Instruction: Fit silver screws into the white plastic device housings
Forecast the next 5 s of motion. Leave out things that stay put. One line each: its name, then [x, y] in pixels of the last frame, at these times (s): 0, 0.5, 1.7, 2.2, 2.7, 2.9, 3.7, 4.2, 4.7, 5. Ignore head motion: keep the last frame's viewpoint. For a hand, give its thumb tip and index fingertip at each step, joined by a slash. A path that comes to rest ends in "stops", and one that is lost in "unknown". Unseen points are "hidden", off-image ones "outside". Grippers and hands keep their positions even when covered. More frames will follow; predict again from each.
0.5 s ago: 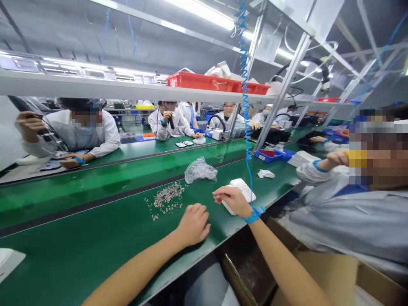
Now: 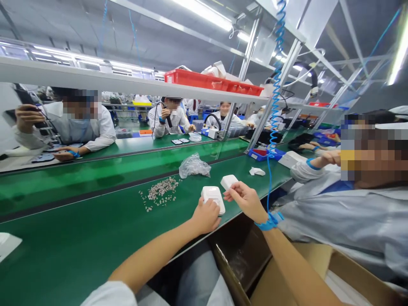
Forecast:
white plastic device housing: [214, 199] [169, 222] [166, 227] [165, 227] [167, 228] [169, 228] [174, 227] [177, 226] stops
left hand: [220, 220]/[217, 212] [165, 232]/[169, 232] [168, 238]/[169, 241] unknown
right hand: [227, 189]/[228, 192] [181, 209]/[182, 211] [172, 221]/[172, 223] [172, 222]/[169, 225] [172, 223]/[170, 225] [172, 223]/[171, 226] [173, 219]/[170, 217] [172, 222]/[170, 217] [170, 220]/[171, 217] [173, 219]/[170, 216]

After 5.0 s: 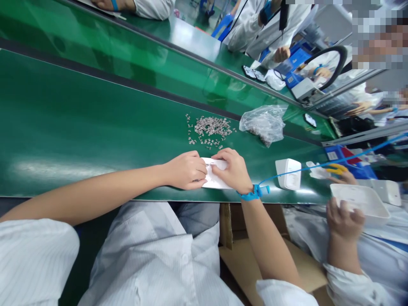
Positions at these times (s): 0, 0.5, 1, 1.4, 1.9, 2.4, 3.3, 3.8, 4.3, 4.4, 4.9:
white plastic device housing: [214, 173] [214, 173] [180, 173] [79, 123] [76, 121] stops
white plastic device housing: [288, 173] [288, 173] [288, 173] [283, 173] [247, 176] [249, 174] [245, 183] [230, 183] [233, 183] [233, 183] [235, 181]
left hand: [208, 181]/[202, 182] [207, 181]/[201, 181] [182, 188]/[181, 190] [89, 137]/[92, 132] [208, 148]/[207, 150] [214, 145]/[212, 151] [230, 205]/[231, 195] [231, 208]/[231, 195] [229, 206]/[228, 200] [229, 211]/[229, 202] [227, 213]/[229, 201]
right hand: [215, 165]/[213, 161] [211, 167]/[213, 161] [259, 159]/[264, 151] [262, 168]/[268, 173] [219, 164]/[227, 158] [236, 164]/[236, 160] [262, 180]/[255, 180] [233, 176]/[226, 180] [232, 175]/[230, 178] [235, 174]/[232, 174] [236, 184]/[230, 184]

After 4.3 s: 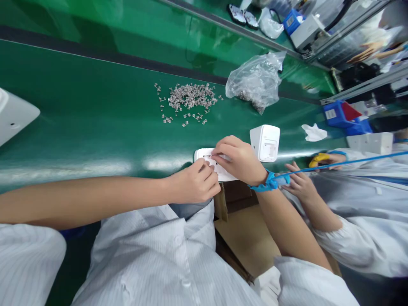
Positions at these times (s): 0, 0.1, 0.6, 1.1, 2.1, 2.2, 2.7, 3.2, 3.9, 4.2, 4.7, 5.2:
white plastic device housing: [214, 164] [213, 164] [214, 162] [213, 160] [214, 161] [214, 161] [213, 160] [144, 153] outside stops
white plastic device housing: [265, 143] [265, 143] [265, 143] [265, 143] [265, 143] [265, 143] [265, 143] [265, 142] [207, 156] [208, 156] [205, 158] [211, 158]
left hand: [214, 188]/[213, 182] [215, 192]/[214, 183] [213, 194]/[214, 182] [216, 192]/[214, 181] [214, 186]/[210, 180] [212, 182]/[210, 180] [216, 182]/[209, 180] [139, 187]/[139, 176] [184, 123]/[185, 129] [189, 118]/[192, 122] [201, 135]/[203, 138] [213, 179]/[208, 164]
right hand: [214, 154]/[213, 157] [218, 153]/[214, 153] [219, 163]/[212, 164] [217, 164]/[208, 167] [215, 154]/[211, 151] [214, 156]/[211, 151] [208, 154]/[211, 152] [261, 148]/[267, 146] [212, 157]/[217, 142] [218, 147]/[214, 146] [211, 136]/[205, 137] [213, 146]/[209, 148]

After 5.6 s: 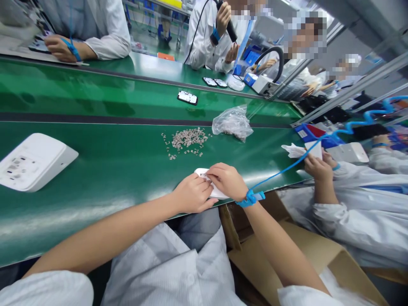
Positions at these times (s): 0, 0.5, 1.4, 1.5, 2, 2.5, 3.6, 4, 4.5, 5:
white plastic device housing: [211, 183] [209, 183] [208, 179] [208, 179] [210, 183] [213, 181] [102, 166] stops
white plastic device housing: [314, 150] [314, 150] [314, 150] [314, 150] [314, 150] [314, 150] [208, 180] [202, 192] [210, 194] [211, 197]
left hand: [217, 201]/[211, 189] [218, 204]/[213, 188] [218, 207]/[213, 190] [219, 207]/[212, 191] [218, 206]/[210, 190] [219, 210]/[210, 193] [190, 205]/[194, 188] [200, 216]/[204, 193] [215, 229]/[208, 197] [211, 231]/[207, 205]
right hand: [209, 174]/[205, 177] [210, 175]/[207, 175] [214, 181]/[205, 180] [212, 180]/[204, 181] [211, 175]/[208, 169] [207, 174]/[208, 163] [201, 174]/[201, 160] [198, 153]/[198, 155] [207, 177]/[201, 177] [203, 184]/[201, 189]

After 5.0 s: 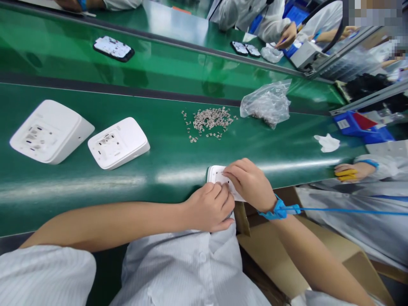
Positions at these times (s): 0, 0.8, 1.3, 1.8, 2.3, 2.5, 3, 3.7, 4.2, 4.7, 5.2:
white plastic device housing: [224, 183] [227, 183] [230, 179] [231, 178] [232, 175] [232, 175] [232, 180] [228, 182] [227, 183] [211, 186] [145, 169]
left hand: [233, 220]/[229, 194] [232, 219]/[228, 198] [231, 216]/[229, 200] [232, 212]/[228, 200] [232, 212]/[227, 202] [231, 213]/[227, 203] [232, 218]/[229, 203] [228, 221]/[228, 203] [229, 223]/[228, 200] [207, 218]/[202, 195] [144, 193]/[150, 176]
right hand: [228, 171]/[223, 176] [225, 170]/[226, 172] [234, 188]/[224, 182] [234, 189]/[225, 180] [234, 189]/[227, 180] [234, 190]/[227, 181] [232, 167]/[231, 174] [231, 172]/[228, 174] [225, 173]/[227, 175] [246, 149]/[242, 154] [242, 154]/[238, 158]

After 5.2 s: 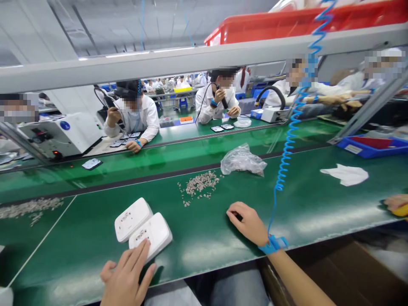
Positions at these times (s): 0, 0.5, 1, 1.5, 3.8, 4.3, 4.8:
white plastic device housing: [150, 237] [125, 210] [123, 210] [123, 210] hidden hidden hidden
left hand: [148, 262]/[153, 243] [133, 216]/[126, 218] [175, 187]/[178, 184] [181, 194]/[184, 187] unknown
right hand: [230, 211]/[230, 215] [227, 202]/[227, 206] [222, 172]/[217, 172] [224, 175]/[216, 171] [218, 175]/[219, 175] [217, 175]/[216, 176] [221, 173]/[217, 172]

